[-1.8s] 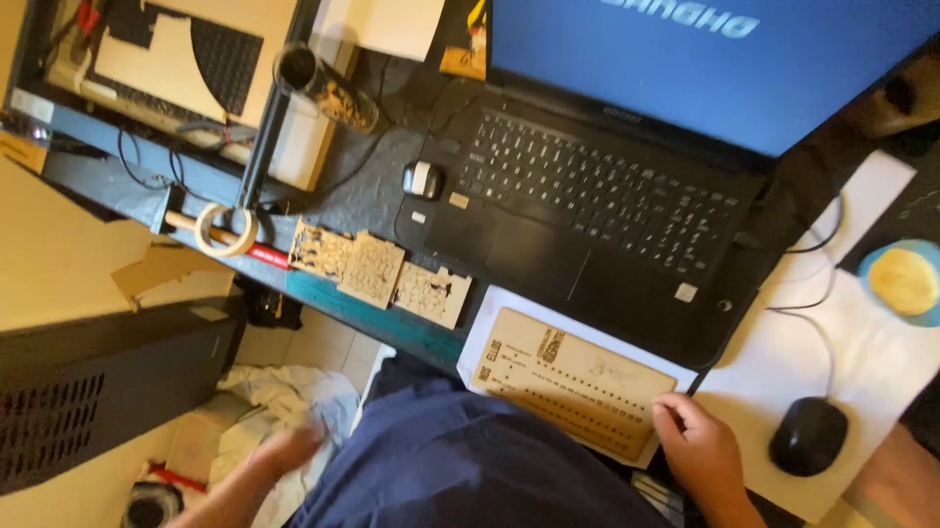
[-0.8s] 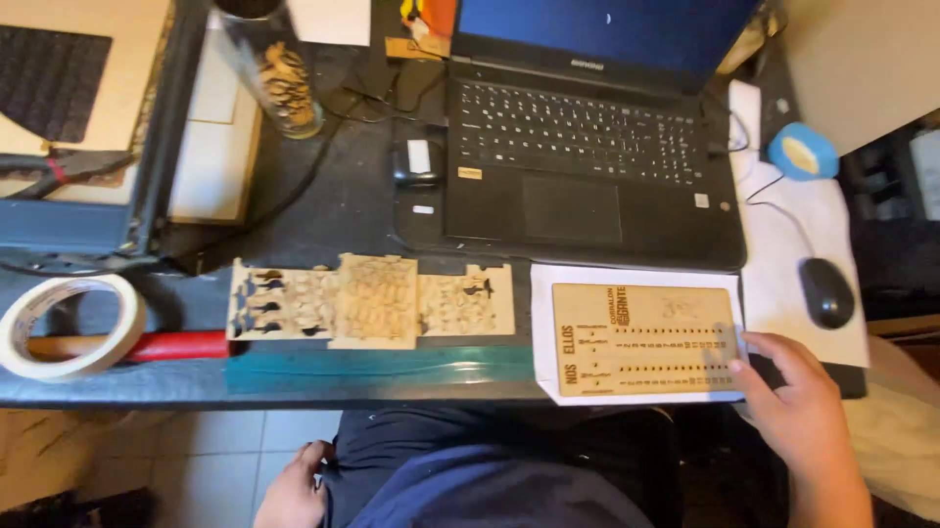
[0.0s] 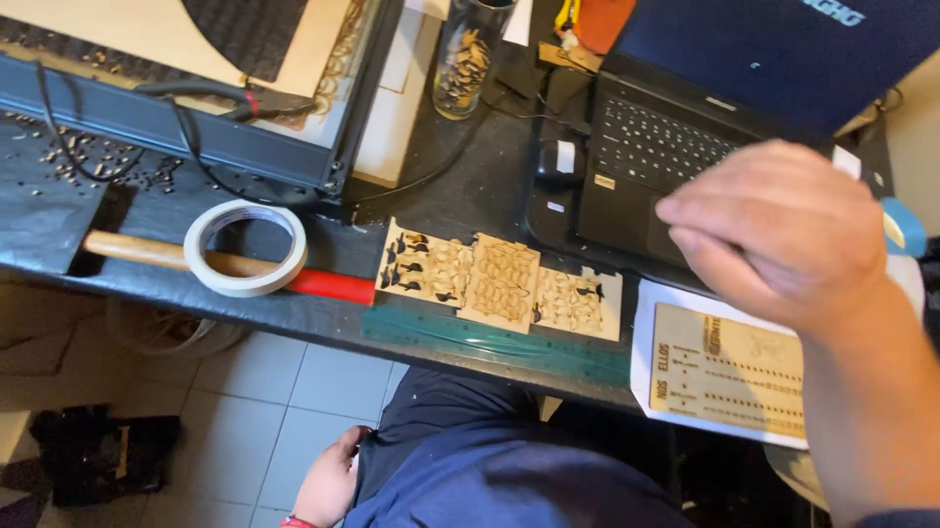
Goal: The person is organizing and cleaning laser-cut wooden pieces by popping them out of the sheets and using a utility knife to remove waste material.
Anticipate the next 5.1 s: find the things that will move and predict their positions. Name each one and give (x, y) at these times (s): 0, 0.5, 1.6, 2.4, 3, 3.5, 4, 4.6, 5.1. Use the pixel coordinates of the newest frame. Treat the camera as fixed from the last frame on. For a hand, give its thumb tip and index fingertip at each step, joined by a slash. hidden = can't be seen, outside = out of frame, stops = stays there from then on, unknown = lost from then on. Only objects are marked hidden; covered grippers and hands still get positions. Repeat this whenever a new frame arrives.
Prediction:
small square laser-cut wooden sheet: (499, 283) (499, 283) (509, 288) (648, 357) (722, 329) (876, 373) (759, 386) (735, 368) (726, 370)
long laser-cut wooden strip: (499, 283) (499, 283) (499, 283) (499, 283) (496, 285) (578, 304) (669, 339) (645, 332) (645, 332)
left hand: (370, 448)/(379, 437) (331, 448)/(355, 410) (495, 335)/(533, 244) (676, 416)/(648, 328) (439, 316)/(482, 239) (510, 339)/(557, 245) (598, 363)/(623, 311) (415, 248)/(424, 246) (507, 79)/outside
right hand: (678, 216)/(668, 227) (876, 308)/(857, 311) (720, 520)/(711, 510) (657, 410)/(623, 393) (739, 371)/(713, 367) (902, 430)/(818, 433) (775, 430)/(746, 418) (752, 410)/(721, 404) (742, 409)/(711, 416)

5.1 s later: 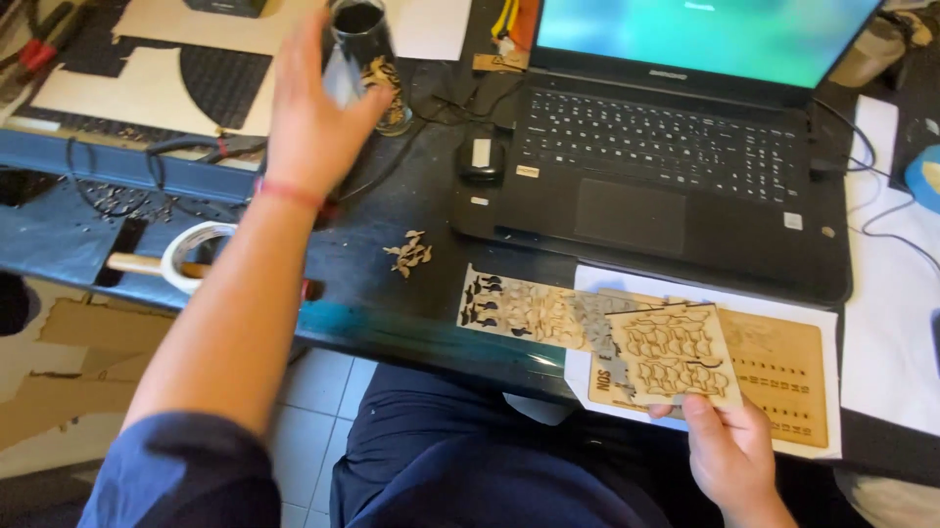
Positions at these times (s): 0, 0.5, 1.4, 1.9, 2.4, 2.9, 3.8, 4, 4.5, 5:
small square laser-cut wooden sheet: (674, 356) (686, 374) (668, 366) (671, 364) (666, 362) (661, 357) (653, 361) stops
tall glass of wooden cutouts: (373, 66) (378, 78) (417, 167) stops
left hand: (385, 93)/(329, 20) (401, 47)/(364, 45) (421, 229)/(348, 148) (423, 244)/(399, 245) (416, 246)/(404, 248) (436, 250)/(415, 259) (414, 131)/(380, 178) (422, 32)/(379, 80) (401, 48)/(416, 102) (411, 277)/(408, 243)
right hand: (689, 399)/(661, 408) (698, 413)/(667, 431) (682, 409)/(656, 420) (683, 411)/(661, 413) (681, 408)/(657, 414) (675, 402)/(652, 415) (668, 402)/(645, 416) stops

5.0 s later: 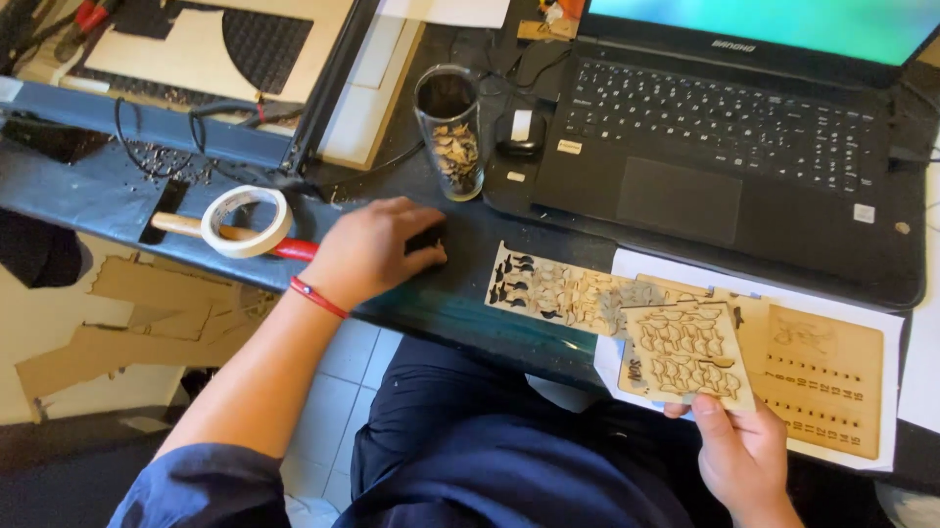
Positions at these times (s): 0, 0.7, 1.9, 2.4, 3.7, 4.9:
small square laser-cut wooden sheet: (686, 353) (686, 358) (581, 288) (486, 246) (533, 244) (531, 242)
left hand: (440, 252)/(439, 217) (412, 258)/(424, 261) (504, 270)/(516, 237) (456, 247)/(455, 251) (484, 250)/(493, 214) (495, 242)/(506, 242)
right hand: (700, 400)/(676, 408) (698, 403)/(677, 412) (614, 319)/(617, 355) (511, 250)/(526, 293) (532, 258)/(540, 223) (538, 249)/(547, 230)

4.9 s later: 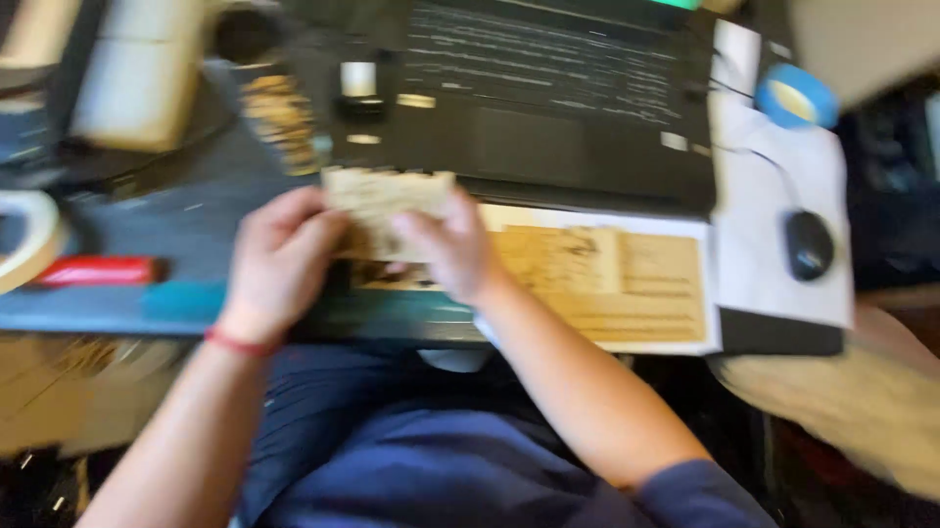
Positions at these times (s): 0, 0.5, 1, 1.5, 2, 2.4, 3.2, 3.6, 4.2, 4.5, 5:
small square laser-cut wooden sheet: (386, 213) (367, 221) (386, 221) (378, 224) (385, 225) (386, 218) (382, 226) (384, 233) (381, 242) (378, 232) (379, 240)
left hand: (346, 219)/(358, 217) (329, 230)/(338, 223) (328, 218)/(337, 223) (335, 233)/(336, 226) (340, 233)/(338, 233) (338, 223)/(343, 226) (333, 217)/(353, 218) (326, 226)/(336, 233) (323, 236)/(333, 254) (318, 231)/(334, 248) (323, 237)/(347, 217)
right hand: (395, 220)/(402, 197) (383, 228)/(372, 214) (388, 218)/(388, 195) (387, 220)/(383, 196) (390, 224)/(390, 198) (389, 218)/(389, 192) (385, 224)/(383, 199) (387, 236)/(381, 206) (391, 247)/(382, 215) (385, 233)/(383, 209) (385, 242)/(380, 216)

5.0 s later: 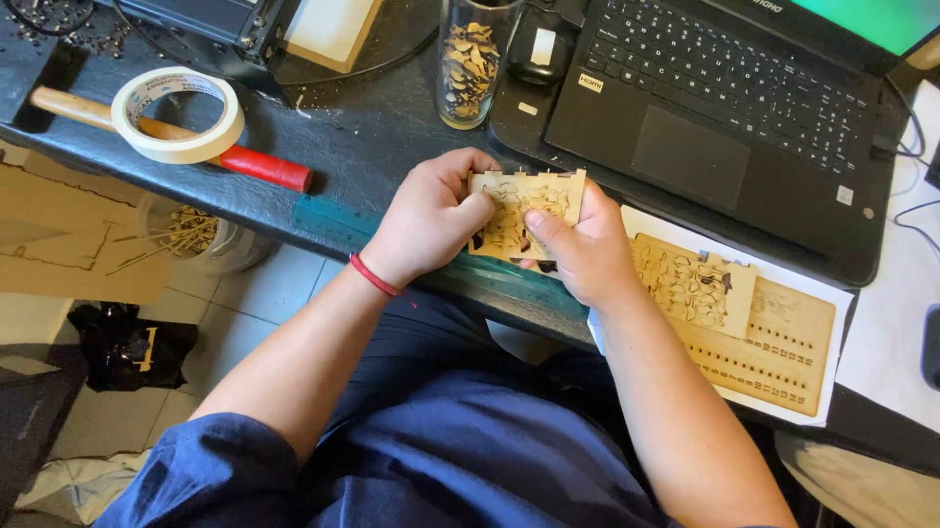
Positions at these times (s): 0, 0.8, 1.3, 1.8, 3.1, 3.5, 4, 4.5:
small square laser-cut wooden sheet: (526, 214) (532, 211) (528, 213) (525, 213) (538, 212) (543, 203) (537, 209) (527, 210)
left hand: (477, 196)/(504, 183) (470, 199)/(503, 174) (474, 191)/(483, 212) (470, 186)/(482, 203) (478, 194)/(484, 213) (480, 193)/(494, 211) (486, 201)/(501, 197) (483, 193)/(490, 178)
right hand: (530, 217)/(531, 191) (542, 214)/(543, 182) (534, 223)/(537, 199) (532, 231)/(537, 207) (545, 213)/(563, 156) (550, 206)/(573, 152) (550, 207)/(576, 148) (545, 209)/(558, 150)

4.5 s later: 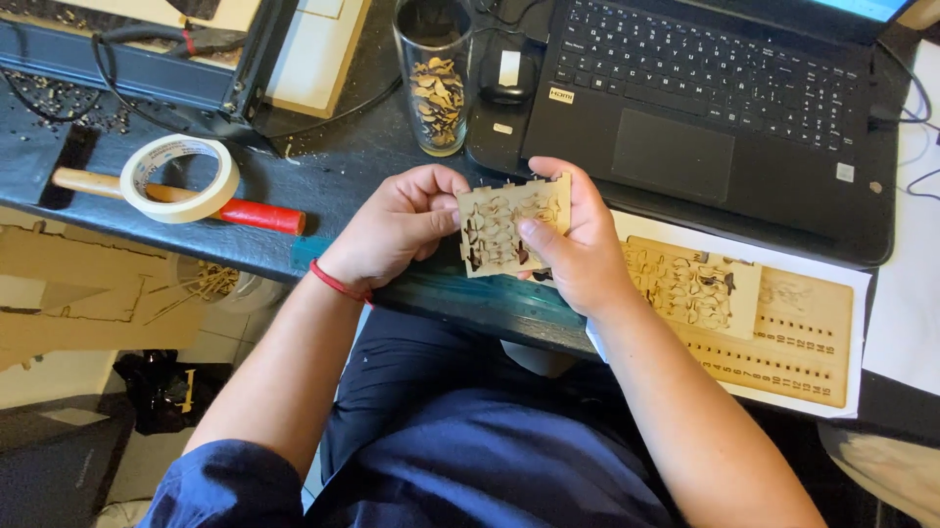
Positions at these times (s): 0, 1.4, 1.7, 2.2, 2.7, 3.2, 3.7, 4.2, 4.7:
small square laser-cut wooden sheet: (514, 227) (540, 262) stops
left hand: (465, 217)/(471, 202) outside (444, 151)/(449, 127) (466, 223)/(474, 212) (464, 224)/(472, 214) (460, 223)/(469, 212) (460, 223)/(466, 213) (464, 221)/(469, 214) (469, 226)/(472, 221)
right hand: (526, 227)/(532, 167) outside outside outside outside outside outside outside outside

